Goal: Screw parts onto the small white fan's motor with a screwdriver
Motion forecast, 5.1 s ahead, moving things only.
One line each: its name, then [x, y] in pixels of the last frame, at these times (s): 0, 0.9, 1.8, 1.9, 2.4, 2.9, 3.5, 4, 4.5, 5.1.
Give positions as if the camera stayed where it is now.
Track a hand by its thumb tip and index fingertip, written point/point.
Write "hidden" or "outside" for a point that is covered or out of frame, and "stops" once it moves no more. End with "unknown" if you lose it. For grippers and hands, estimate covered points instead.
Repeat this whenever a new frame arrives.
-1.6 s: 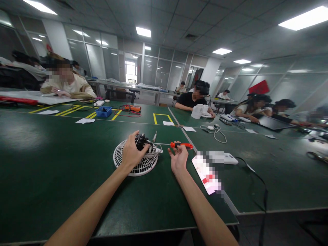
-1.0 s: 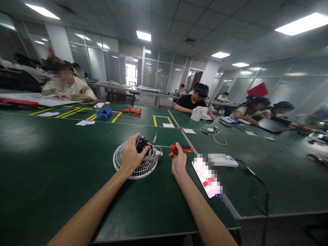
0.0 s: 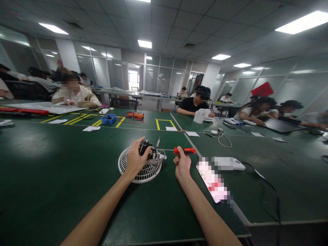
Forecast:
left hand: [149, 147]/[144, 138] [148, 148]/[144, 138] [151, 149]/[140, 138] [151, 149]/[139, 137] [150, 150]/[139, 138] [150, 150]/[136, 136] [150, 150]/[138, 137] stops

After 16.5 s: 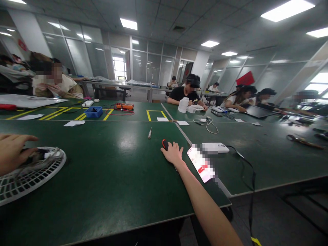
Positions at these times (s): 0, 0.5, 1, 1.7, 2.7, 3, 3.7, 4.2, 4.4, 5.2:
small white fan with exposed motor: hidden hidden [35, 166] [35, 166] [35, 166] [46, 162] [127, 146] [133, 148] stops
right hand: [162, 148]/[167, 144] [162, 148]/[167, 144] [162, 149]/[167, 142] [154, 152]/[153, 147] [149, 154]/[146, 152] [142, 159]/[140, 151] [161, 141]/[157, 138] [155, 143]/[151, 140] [145, 151]/[141, 149] [138, 157]/[136, 154]

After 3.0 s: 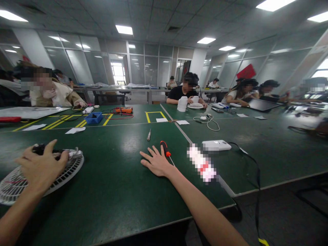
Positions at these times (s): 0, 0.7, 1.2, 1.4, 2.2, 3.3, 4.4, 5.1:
small white fan with exposed motor: [45, 171] [125, 150] [130, 151] stops
red and black screwdriver: [167, 152] [167, 152] [167, 152] [167, 152] [167, 152] [167, 152] [163, 151] [164, 140]
left hand: [67, 146]/[54, 137] [137, 143]/[135, 132] [143, 153]/[139, 139] [142, 156]/[144, 146] [139, 154]/[142, 148] [138, 152]/[140, 148] [137, 147]/[136, 150] [136, 148]/[137, 148]
right hand: [141, 161]/[139, 153] [159, 142]/[155, 139] [153, 145]/[149, 142] [142, 154]/[138, 152] [136, 160]/[134, 157] [136, 162]/[131, 160] [160, 147]/[164, 140] [169, 138]/[174, 135]

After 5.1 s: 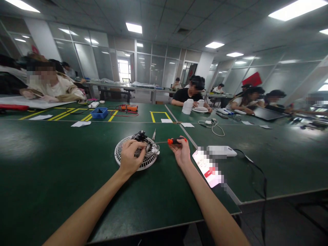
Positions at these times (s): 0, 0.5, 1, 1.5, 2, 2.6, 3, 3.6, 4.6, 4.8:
left hand: [144, 147]/[144, 147] [145, 147]/[144, 139] [147, 148]/[146, 139] [147, 149]/[145, 138] [148, 150]/[148, 148] [148, 150]/[148, 149] [149, 150]/[149, 149] [149, 150]/[148, 150] [148, 149]/[143, 134] [148, 146]/[138, 130]
right hand: [177, 140]/[181, 137] [177, 141]/[181, 137] [178, 141]/[181, 138] [179, 141]/[182, 138] [179, 142]/[183, 138] [181, 142]/[184, 139] [181, 142]/[184, 139] [183, 140]/[186, 139] stops

